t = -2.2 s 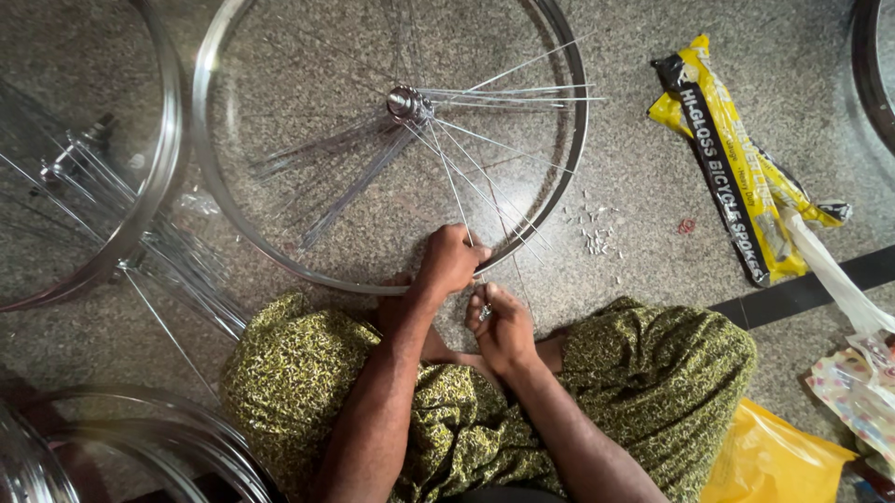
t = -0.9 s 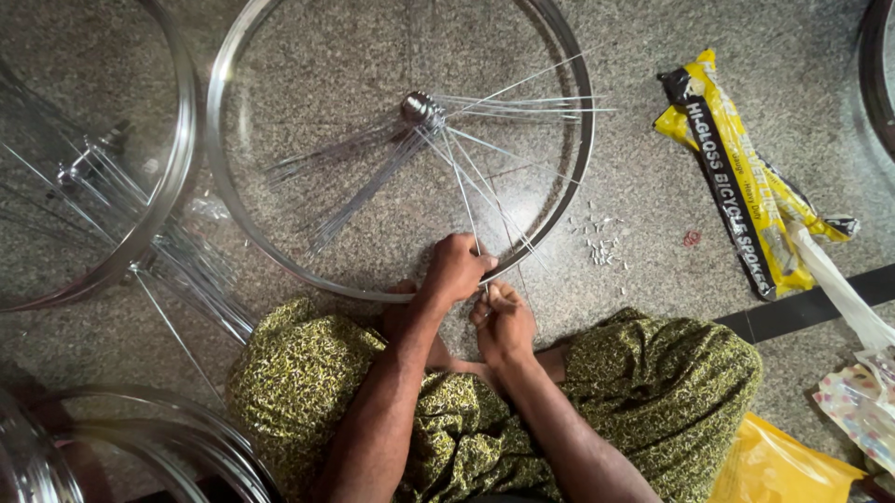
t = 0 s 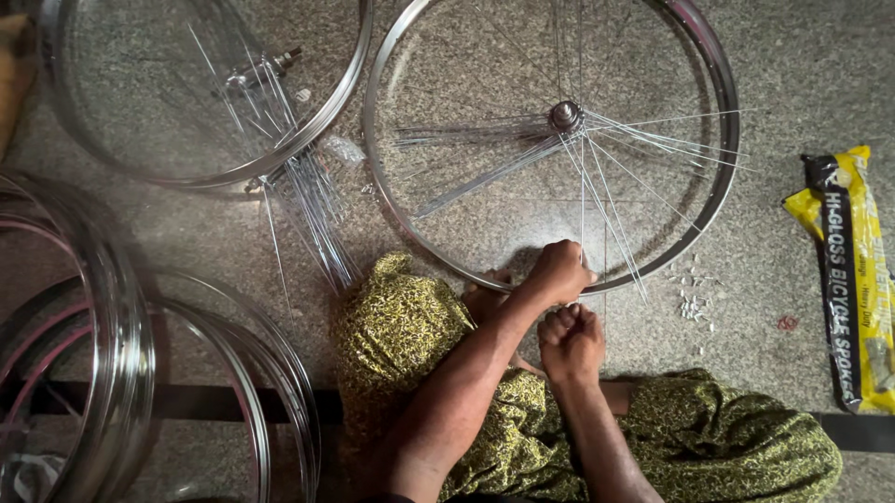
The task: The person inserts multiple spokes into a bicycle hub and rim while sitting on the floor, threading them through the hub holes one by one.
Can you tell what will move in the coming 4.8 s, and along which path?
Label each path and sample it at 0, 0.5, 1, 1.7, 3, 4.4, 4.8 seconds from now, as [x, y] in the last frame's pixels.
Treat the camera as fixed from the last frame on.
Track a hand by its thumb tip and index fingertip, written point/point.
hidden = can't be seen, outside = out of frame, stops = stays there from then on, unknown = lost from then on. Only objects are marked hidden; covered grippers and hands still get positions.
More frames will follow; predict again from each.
partly laced bicycle wheel (chrome rim, hub and spokes): [559, 120] [552, 118] [554, 117] [557, 116] [549, 106] stops
left hand: [595, 279]/[579, 270] [590, 275]/[574, 266] [588, 274]/[575, 269] [591, 272]/[579, 269] [565, 271]/[572, 244] [583, 263]/[589, 247] [582, 262]/[588, 243]
right hand: [581, 310]/[576, 317] [587, 300]/[577, 295] [590, 297]/[579, 289] [593, 300]/[579, 295] [602, 298]/[598, 293] [600, 274]/[598, 266] [599, 269]/[593, 263]

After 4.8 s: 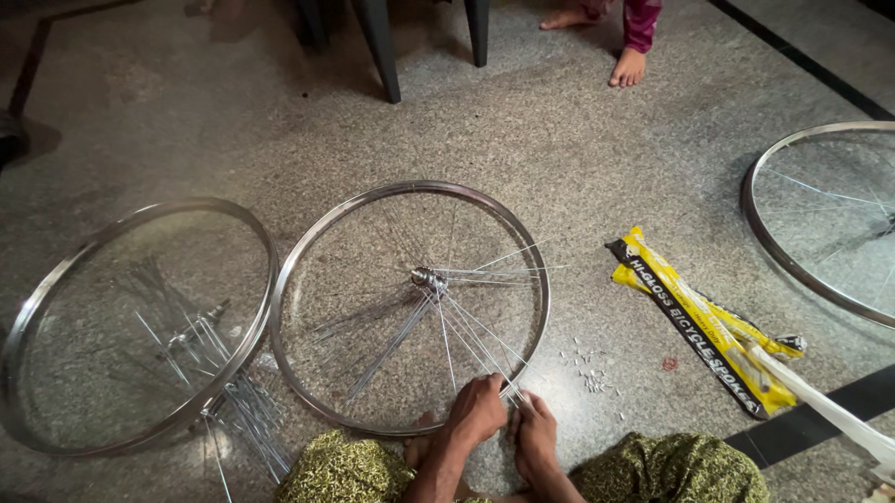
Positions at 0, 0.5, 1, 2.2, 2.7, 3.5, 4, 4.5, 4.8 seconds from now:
partly laced bicycle wheel (chrome rim, hub and spokes): [420, 291] [421, 294] [419, 295] [423, 302] [432, 309] [437, 309] [430, 294] stops
left hand: [494, 403]/[495, 383] [495, 404]/[497, 387] [497, 405]/[494, 390] [451, 365]/[437, 375] [445, 347]/[453, 345] [471, 344]/[475, 357] [502, 399]/[498, 403] [508, 393]/[508, 403] [514, 392]/[506, 392]
right hand: [523, 401]/[519, 397] [520, 409]/[523, 395] [521, 402]/[516, 397] [459, 400]/[462, 392] [462, 312]/[467, 305] [498, 415]/[499, 410] [562, 399]/[561, 387] [552, 400]/[547, 396] [529, 436]/[525, 419]

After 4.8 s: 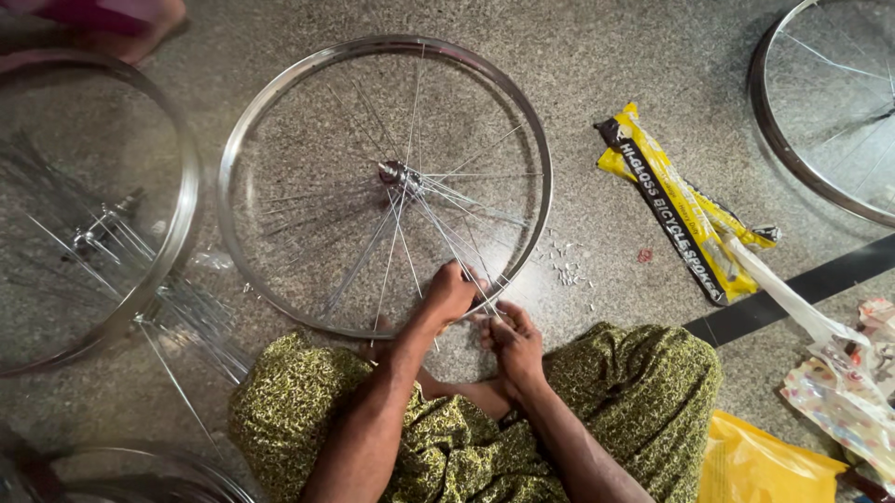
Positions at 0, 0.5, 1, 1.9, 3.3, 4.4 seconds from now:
left hand: [485, 282]/[477, 282] [486, 288]/[475, 285] [488, 289]/[476, 288] [491, 293]/[477, 291] [488, 289]/[475, 286] [421, 336]/[415, 332]
right hand: [498, 324]/[494, 308] [492, 319]/[490, 314] [496, 313]/[492, 306] [494, 319]/[493, 306] [514, 310]/[489, 301] [546, 298]/[541, 282]

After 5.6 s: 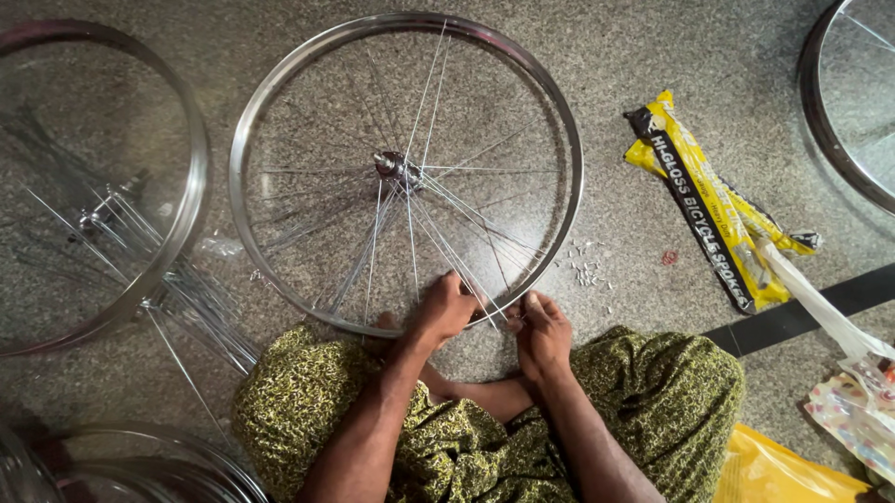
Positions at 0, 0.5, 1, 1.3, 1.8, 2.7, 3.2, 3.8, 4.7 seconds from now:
partly laced bicycle wheel (chrome rim, hub and spokes): [401, 172] [393, 170] [390, 166] [391, 168] [384, 167] [389, 164] stops
left hand: [480, 298]/[469, 292] [480, 283]/[472, 277] [491, 290]/[478, 279] [480, 293]/[468, 286] [481, 290]/[466, 281] [468, 284]/[471, 280] [475, 287]/[471, 290] stops
right hand: [533, 296]/[526, 295] [535, 289]/[529, 291] [533, 290]/[526, 291] [533, 287]/[528, 287] [528, 283]/[524, 284] [517, 294]/[512, 291] [494, 314]/[493, 313] [489, 321]/[487, 316] [492, 302]/[477, 310]

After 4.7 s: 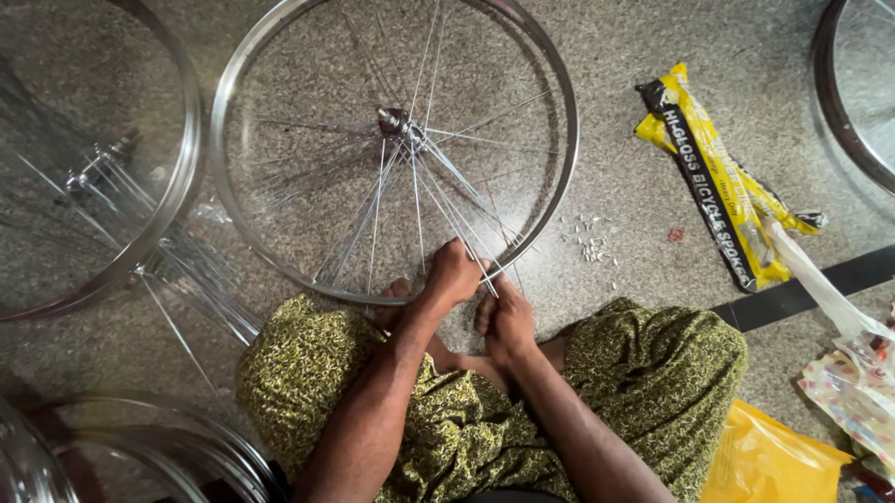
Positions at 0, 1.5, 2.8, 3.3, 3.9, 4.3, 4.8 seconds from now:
partly laced bicycle wheel (chrome rim, hub and spokes): [399, 133] [402, 132] [377, 135] [387, 142] [397, 141] [389, 145] [395, 153]
left hand: [487, 261]/[474, 264] [483, 264]/[477, 272] [428, 265]/[426, 263] [440, 208]/[430, 217] [445, 207]/[449, 207] [455, 204]/[461, 206] [481, 268]/[481, 271]
right hand: [502, 279]/[486, 287] [509, 285]/[484, 278] [527, 247]/[521, 251] [455, 184]/[457, 183] [478, 253]/[471, 256] [572, 193]/[538, 220] [563, 274]/[558, 266]

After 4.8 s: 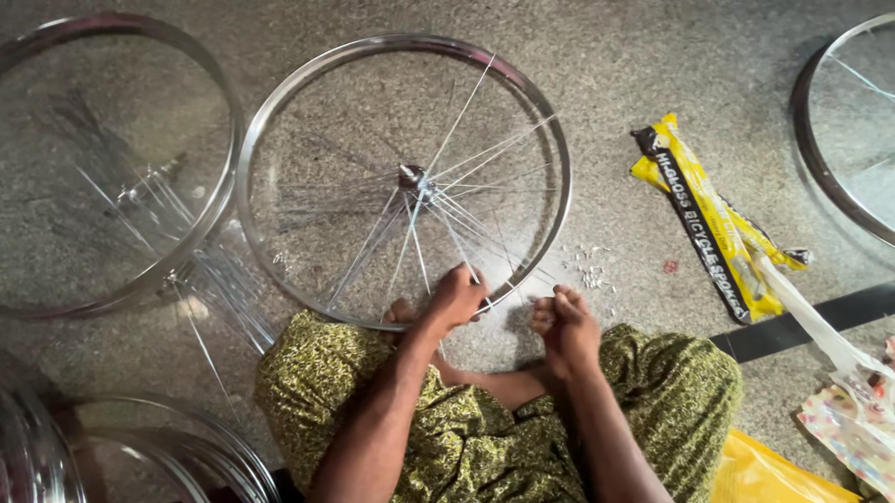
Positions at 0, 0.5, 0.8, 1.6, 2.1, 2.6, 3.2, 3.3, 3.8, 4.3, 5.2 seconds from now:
left hand: [485, 288]/[484, 292] [497, 279]/[488, 276] [500, 287]/[496, 288] [493, 280]/[489, 278] [494, 278]/[485, 273] [486, 283]/[477, 281] stops
right hand: [561, 297]/[556, 290] [530, 293]/[523, 286] [528, 290]/[521, 282] [526, 286]/[522, 279] [527, 287]/[522, 282] [523, 284]/[518, 277] [494, 314]/[490, 308] [493, 310]/[491, 305] [498, 311]/[497, 305] [496, 302]/[489, 297] [512, 292]/[485, 288]

